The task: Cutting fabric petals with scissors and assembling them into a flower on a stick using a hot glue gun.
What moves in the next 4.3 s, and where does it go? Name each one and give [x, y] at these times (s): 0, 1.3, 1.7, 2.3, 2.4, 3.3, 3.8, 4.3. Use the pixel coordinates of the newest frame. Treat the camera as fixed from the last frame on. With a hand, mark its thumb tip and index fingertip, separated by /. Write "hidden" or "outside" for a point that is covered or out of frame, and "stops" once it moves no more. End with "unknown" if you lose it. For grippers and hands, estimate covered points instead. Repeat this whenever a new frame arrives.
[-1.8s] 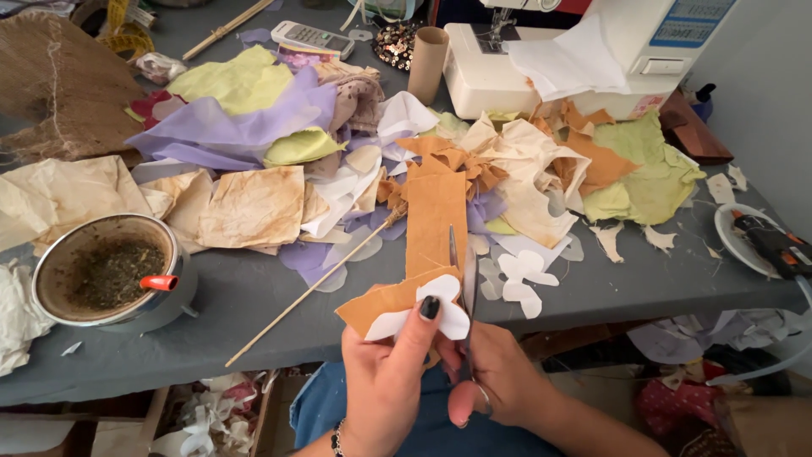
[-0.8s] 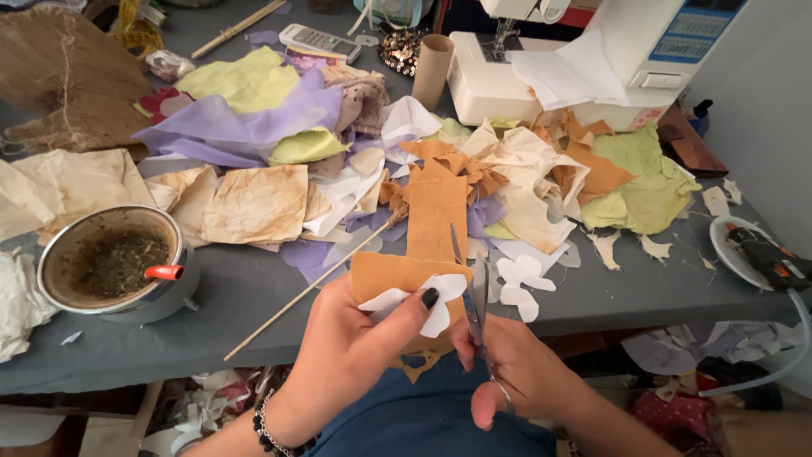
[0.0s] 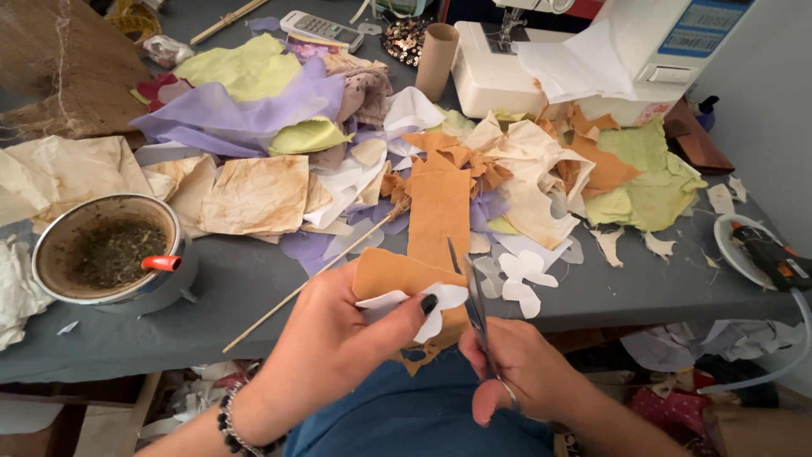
metal scissors: [478, 322] [480, 362] [479, 366] [479, 367] [478, 367] [478, 368] [544, 344] [538, 282]
white paper flower template: [425, 307] [396, 335] [404, 344] [400, 344] [401, 343] [400, 344] [382, 334] [412, 349]
orange fabric strip: [439, 236] [415, 252] [417, 254] [416, 254] [415, 253] [415, 250] [422, 252] [434, 249]
left hand: [416, 303]/[429, 302] [393, 348]/[352, 322] [404, 363]/[361, 332] [401, 370]/[370, 336] [401, 372]/[371, 336] [407, 376]/[374, 343] [390, 355]/[369, 359] [423, 352]/[373, 352]
right hand: [486, 406]/[483, 366] [505, 450]/[519, 395] outside/[509, 399] [509, 456]/[515, 395] [510, 456]/[516, 395] outside/[517, 393] [571, 423]/[517, 389] [447, 352]/[480, 331]

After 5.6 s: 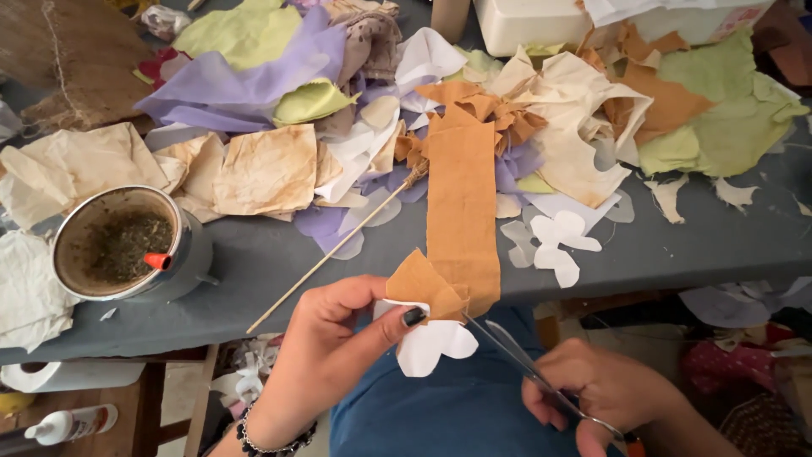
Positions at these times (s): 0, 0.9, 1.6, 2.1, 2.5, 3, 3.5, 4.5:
metal scissors: [533, 372] [506, 344] [499, 319] [493, 312] [499, 309] [498, 304] [520, 304] [502, 308]
white paper flower template: [425, 334] [466, 348] [476, 340] [477, 338] [469, 339] [468, 337] [469, 338] [467, 344]
orange fabric strip: [461, 216] [458, 215] [456, 216] [454, 216] [445, 217] stops
left hand: [415, 314]/[424, 308] [452, 324]/[451, 312] [452, 321]/[454, 307] [453, 323]/[457, 305] [453, 318]/[456, 300] [446, 313]/[454, 295] [449, 318]/[455, 296] [442, 324]/[448, 306]
right hand: [602, 444]/[547, 420] [557, 435]/[509, 391] [518, 425]/[472, 355] [498, 430]/[458, 356] [496, 423]/[465, 360] [490, 414]/[455, 362] [526, 354]/[505, 338] [496, 407]/[493, 411]

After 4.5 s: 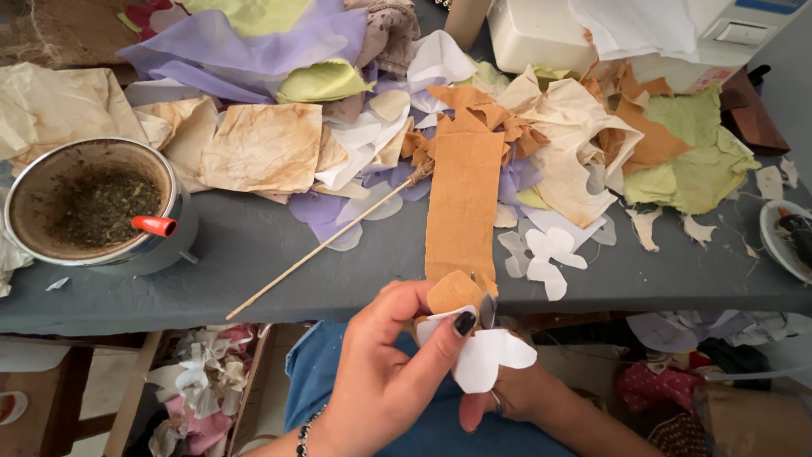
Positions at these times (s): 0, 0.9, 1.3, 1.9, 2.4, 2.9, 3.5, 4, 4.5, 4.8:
metal scissors: [488, 315] [478, 332] [477, 334] [478, 331] [475, 324] [487, 315] [489, 322] [498, 288] [516, 256] [510, 250]
white paper flower template: [480, 345] [429, 345] [426, 348] [430, 343] [416, 336] [430, 327] [422, 317] [425, 256] [443, 240] [446, 240]
orange fabric strip: [462, 216] [454, 217] [453, 220] [453, 220] [453, 219] [457, 211] [459, 216] [463, 238] stops
left hand: [456, 323]/[460, 306] [431, 315]/[435, 319] [426, 322]/[437, 348] [439, 323]/[451, 347] [439, 309]/[437, 341] [451, 297]/[451, 329] [444, 298]/[440, 323] [451, 244]/[422, 257] [468, 233]/[457, 237] [469, 231]/[440, 238]
right hand: [478, 412]/[469, 417] [469, 415]/[483, 373] [478, 419]/[461, 367] [478, 416]/[435, 358] [479, 409]/[476, 363] [489, 403]/[488, 360] [492, 407]/[498, 363] [507, 367]/[516, 339] [540, 344]/[532, 317] [530, 338]/[525, 308]

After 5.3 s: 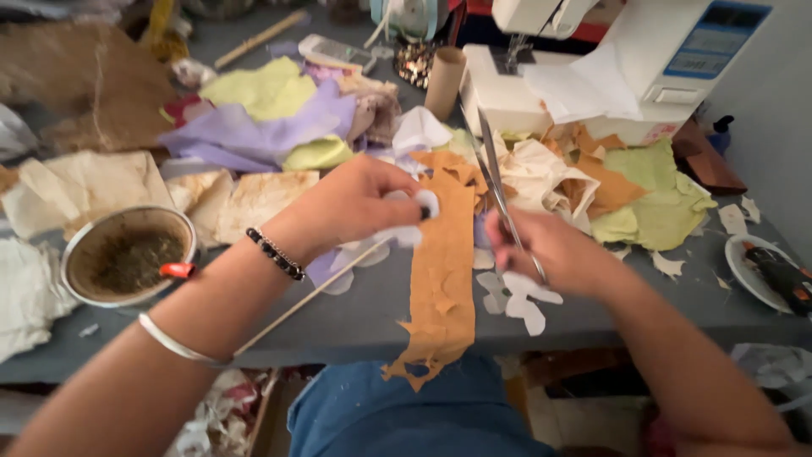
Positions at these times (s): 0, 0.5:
metal scissors: [496, 190] [504, 118]
white paper flower template: [409, 218] [406, 195]
left hand: [421, 217]/[429, 214] [421, 190]/[412, 155]
right hand: [488, 269]/[496, 252] [431, 172]/[449, 147]

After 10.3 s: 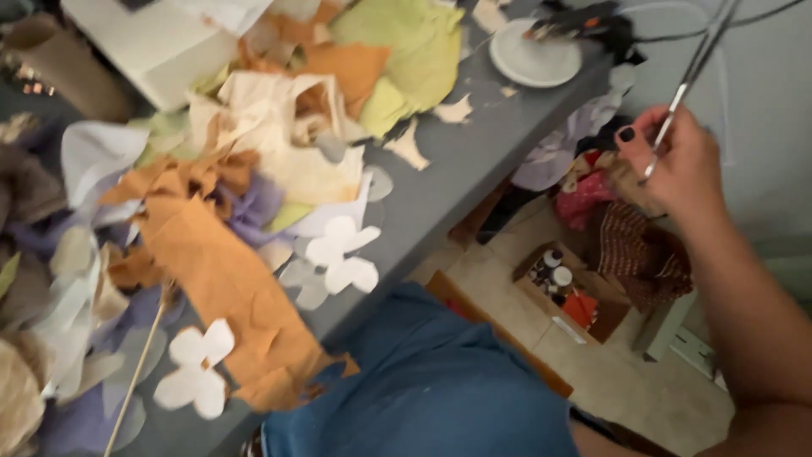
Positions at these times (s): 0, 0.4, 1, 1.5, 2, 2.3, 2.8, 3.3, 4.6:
metal scissors: [681, 91] [638, 130] [603, 149] [576, 176] [566, 183] [568, 170] [519, 219] [422, 330] [201, 158]
white paper flower template: [198, 367] [198, 367] [198, 367] [198, 367] [198, 367] [198, 367] [198, 367] [198, 367] [218, 377]
black hot glue gun: [584, 25] [584, 25] [584, 25] [584, 25] [584, 25] [571, 51] [551, 43] [533, 58] hidden
right hand: [620, 137]/[637, 133] [607, 158]/[615, 154] [565, 156]/[608, 111] [594, 160]/[596, 158] [569, 158]/[589, 153] [571, 147]/[581, 140] [604, 129]/[607, 124] [532, 274]/[503, 203] [196, 372]/[174, 343]

